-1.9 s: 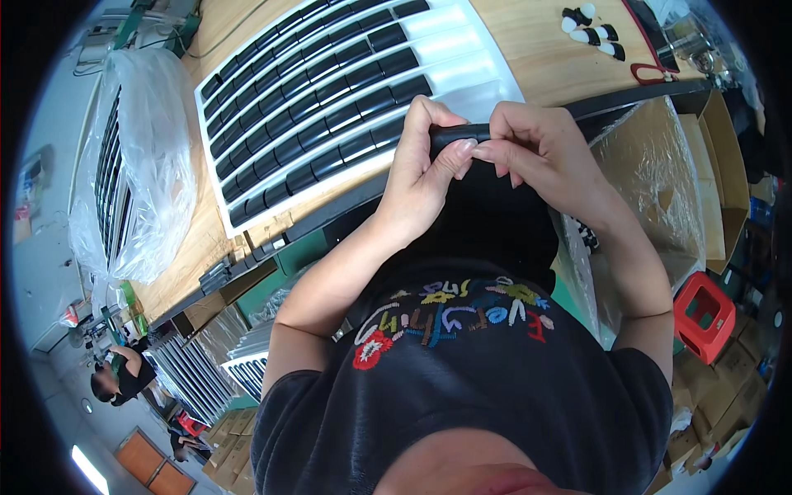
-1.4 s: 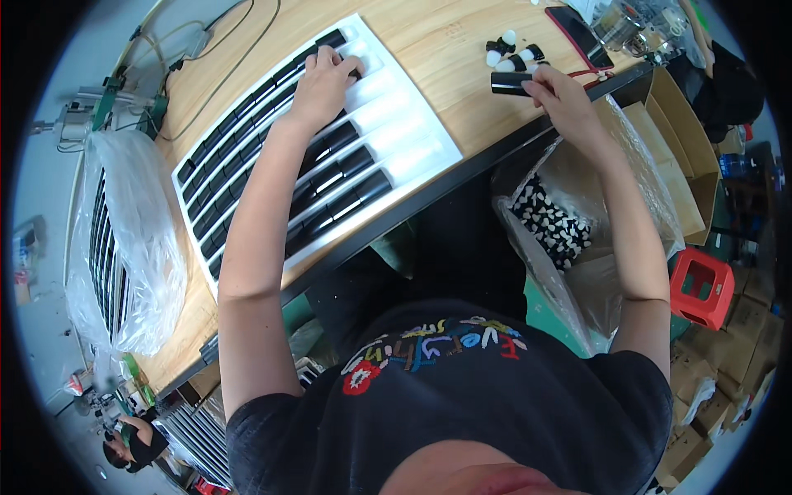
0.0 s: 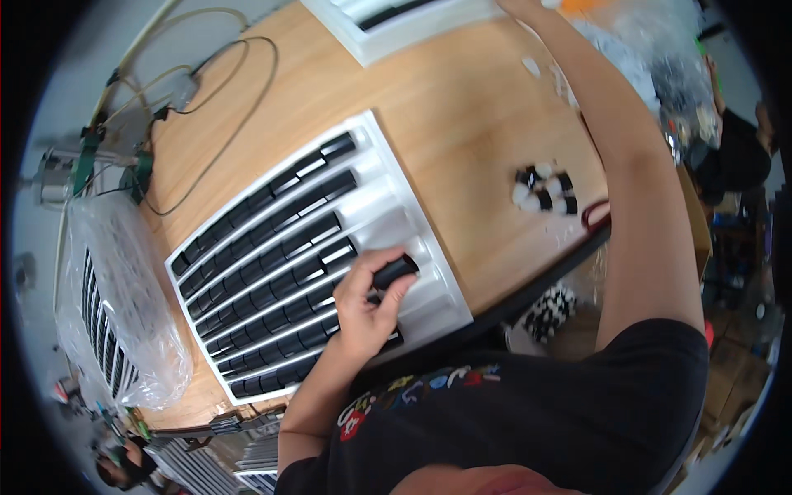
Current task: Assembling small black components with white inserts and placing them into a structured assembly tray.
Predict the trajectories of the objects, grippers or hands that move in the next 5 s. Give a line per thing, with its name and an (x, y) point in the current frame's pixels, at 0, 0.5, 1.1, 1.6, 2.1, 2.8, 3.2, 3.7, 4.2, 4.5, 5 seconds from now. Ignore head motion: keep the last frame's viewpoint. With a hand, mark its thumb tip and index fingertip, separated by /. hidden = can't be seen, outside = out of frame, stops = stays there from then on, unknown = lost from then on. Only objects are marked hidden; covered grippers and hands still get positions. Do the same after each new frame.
glossy black shell: (394, 271) (421, 297) (578, 191) (539, 179) (532, 177) outside hidden hidden hidden hidden hidden
glossy black shell: (338, 146) (338, 146) (338, 146) (338, 146) (338, 146) (338, 146) (338, 146) (329, 156) (450, 210) (483, 298) (483, 298)
glossy black shell: (340, 184) (340, 184) (340, 184) (340, 184) (340, 184) (340, 184) (340, 184) (340, 175) (340, 166) (420, 188) (432, 266)
white insert with black base: hidden hidden hidden hidden hidden hidden hidden hidden hidden (518, 173) (469, 260)
left hand: (411, 278)/(398, 254) (418, 273)/(410, 240) (447, 288)/(447, 267) (441, 284)/(442, 267) (440, 283)/(441, 265) (432, 292)/(433, 273) (443, 288)/(444, 270) (344, 191)/(351, 168) (339, 180)/(345, 165) (429, 199)/(422, 180) (455, 276)/(445, 254)
right hand: outside (543, 175)/(556, 146) (581, 160)/(588, 141) (545, 152)/(555, 141) (543, 156)/(549, 142) outside outside (351, 139)/(352, 120) (457, 168)/(452, 148) (514, 175)/(523, 158) (494, 261)/(499, 251)

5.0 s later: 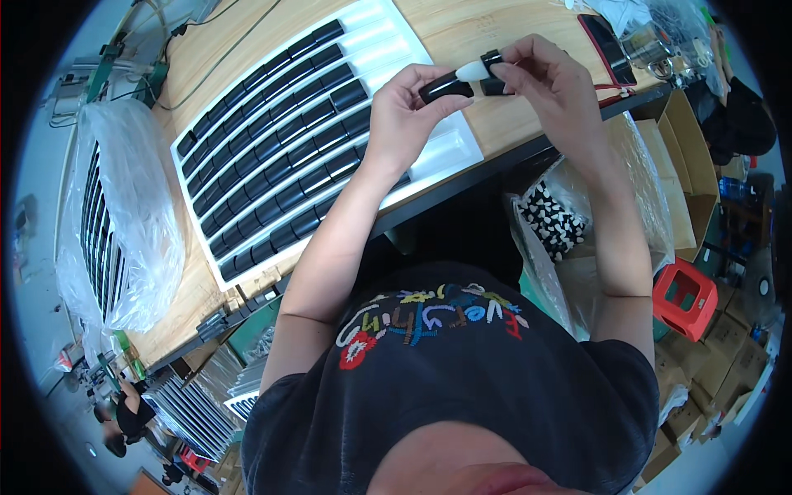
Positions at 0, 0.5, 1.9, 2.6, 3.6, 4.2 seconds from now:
glossy black shell: (495, 87) (495, 87) (495, 87) (495, 87) (480, 91) outside
glossy black shell: (444, 89) (437, 124) (481, 77) (458, 150) (455, 86) outside
white insert with black base: (480, 68) (467, 116) (517, 71) (487, 144) (467, 84) outside
left hand: (468, 98)/(457, 79) (461, 130)/(454, 123) (495, 83)/(481, 80) (455, 104)/(459, 120) (446, 61)/(442, 80) outside
right hand: (504, 65)/(507, 64) (476, 124)/(495, 130) (526, 75)/(539, 84) (487, 151)/(504, 167) (496, 87)/(512, 69) outside

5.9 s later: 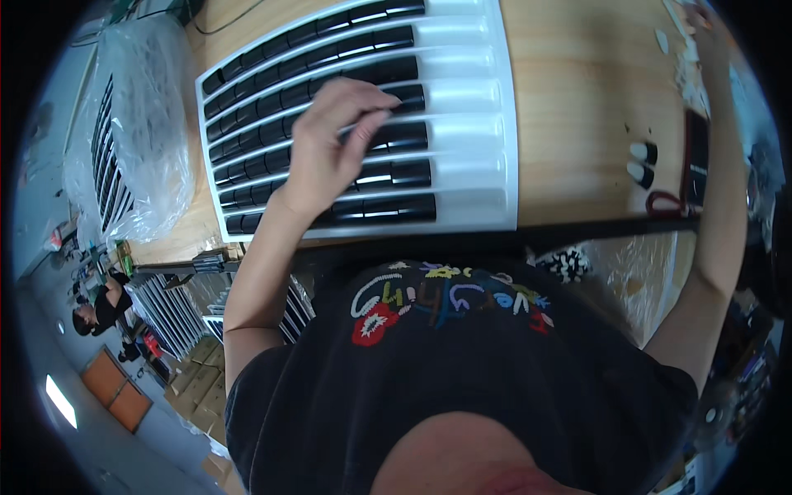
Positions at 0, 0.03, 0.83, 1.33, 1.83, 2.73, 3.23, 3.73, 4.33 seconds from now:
glossy black shell: hidden hidden (408, 226) (401, 256) (413, 206) hidden hidden hidden hidden
white insert with black base: (643, 151) (643, 151) (524, 229) (425, 267) (432, 207) hidden hidden hidden hidden
glossy black shell: (417, 208) (417, 208) hidden hidden hidden (374, 213) (372, 216) (375, 205) (383, 231)
white insert with black base: (640, 173) (640, 173) (640, 173) (640, 173) (640, 173) (640, 173) (640, 173) (640, 150) (386, 283)
left hand: (375, 112)/(382, 101) (397, 132)/(407, 121) (430, 242)/(415, 209) (419, 264)/(413, 246) (419, 220)/(410, 186) (379, 238)/(389, 227) (375, 238)/(387, 227) (383, 215)/(379, 213) (391, 245)/(385, 225)
right hand: (685, 13)/(683, 3) (690, 32)/(686, 16) (544, 230)/(544, 228) (437, 276)/(454, 279) (448, 208)/(459, 214) unknown

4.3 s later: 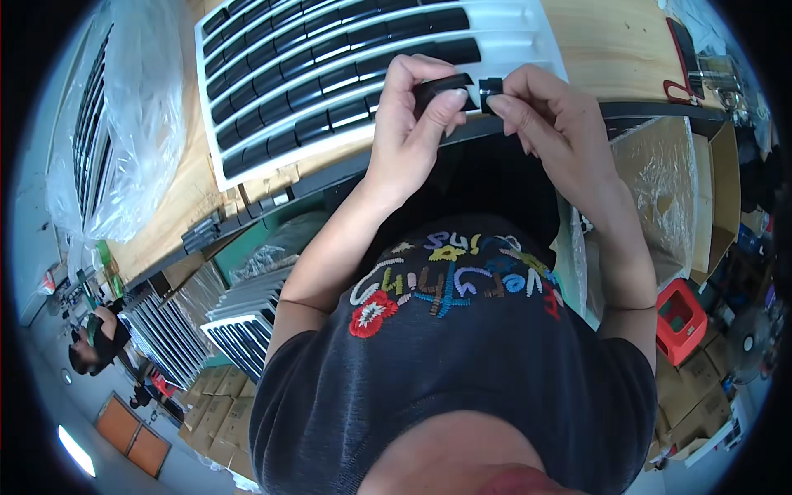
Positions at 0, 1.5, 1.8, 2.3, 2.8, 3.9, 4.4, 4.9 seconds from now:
glossy black shell: (442, 95) (527, 78) stops
white insert with black base: (485, 95) hidden hidden hidden hidden (546, 77) stops
handful of black-and-white inserts: hidden hidden hidden hidden (542, 160) (597, 25) (603, 57) (603, 57)
glossy black shell: hidden (577, 125) hidden hidden hidden (402, 95) (402, 102) (437, 94)
white insert with black base: hidden hidden hidden hidden hidden hidden (572, 23) (515, 87)
left hand: (461, 94)/(449, 76) (589, 154)/(609, 144) (569, 131)/(589, 147) (558, 138)/(574, 156) (577, 132)/(590, 140) (375, 119)/(406, 97) (395, 110)/(400, 94) (439, 89)/(443, 69)
right hand: (496, 104)/(514, 115) (552, 187)/(558, 193) (537, 156)/(565, 150) (509, 158)/(531, 144) (525, 167)/(535, 154) (596, 49)/(600, 3) (568, 34)/(575, 25) (518, 88)/(518, 83)

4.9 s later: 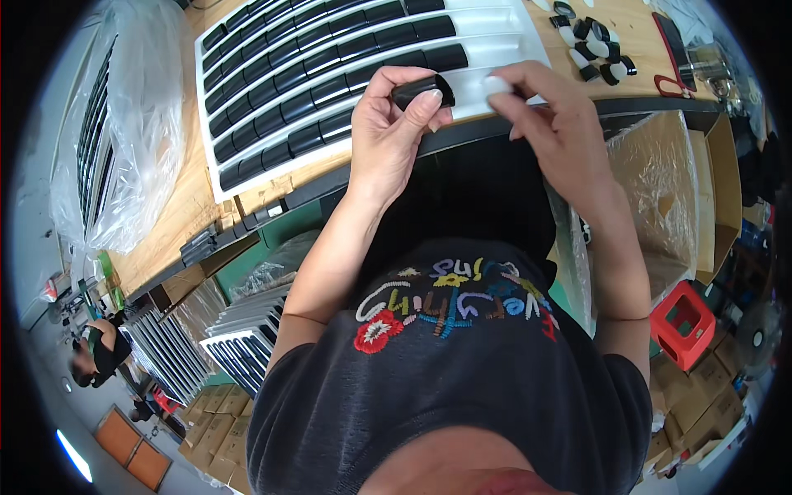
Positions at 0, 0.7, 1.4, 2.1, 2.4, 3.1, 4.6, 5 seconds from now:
glossy black shell: (423, 94) (466, 186) (451, 190) (444, 185) (457, 200) (433, 126) (464, 91) (464, 91)
white insert with black base: (505, 88) (488, 181) (471, 189) (470, 196) (469, 199) (460, 120) (484, 88) (484, 88)
glossy black shell: (337, 125) (337, 125) (337, 125) (337, 125) (337, 125) hidden (406, 152) (410, 187)
white insert with black base: hidden hidden hidden hidden hidden hidden (442, 147) (431, 183)
left hand: (429, 93)/(433, 74) (462, 154)/(467, 159) (430, 141)/(440, 168) (424, 142)/(436, 166) (440, 147)/(450, 170) (395, 101)/(393, 117) (424, 152)/(417, 133) (428, 191)/(421, 175)
right hand: (507, 89)/(508, 84) (475, 60)/(410, 121) (461, 131)/(435, 132) (459, 161)/(442, 157) (486, 73)/(411, 123) (452, 110)/(459, 98) (456, 164)/(475, 164) (439, 197)/(467, 206)

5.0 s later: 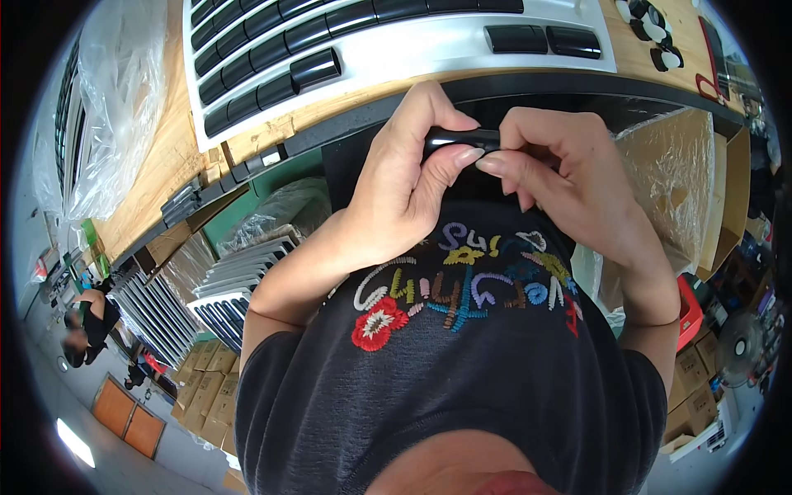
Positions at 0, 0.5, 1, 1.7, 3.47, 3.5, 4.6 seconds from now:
glossy black shell: (454, 141) (443, 46) stops
white insert with black base: (491, 141) (473, 44) stops
glossy black shell: (316, 68) (320, 67) (419, 57) (495, 115) (473, 195) (472, 189) (439, 151)
white insert with black base: hidden hidden (646, 33) (534, 116) (514, 202) (513, 196) (483, 140)
left hand: (474, 148)/(467, 128) (310, 73)/(331, 52) (432, 63)/(417, 25) (508, 126)/(508, 99) (500, 216)/(494, 180) (499, 212)/(493, 176) (462, 159)/(460, 135)
right hand: (490, 157)/(520, 172) (480, 34)/(508, 47) (643, 26)/(657, 22) (545, 44)/(500, 49) (500, 83)/(420, 139) (494, 82)/(421, 138) (494, 150)/(487, 127)

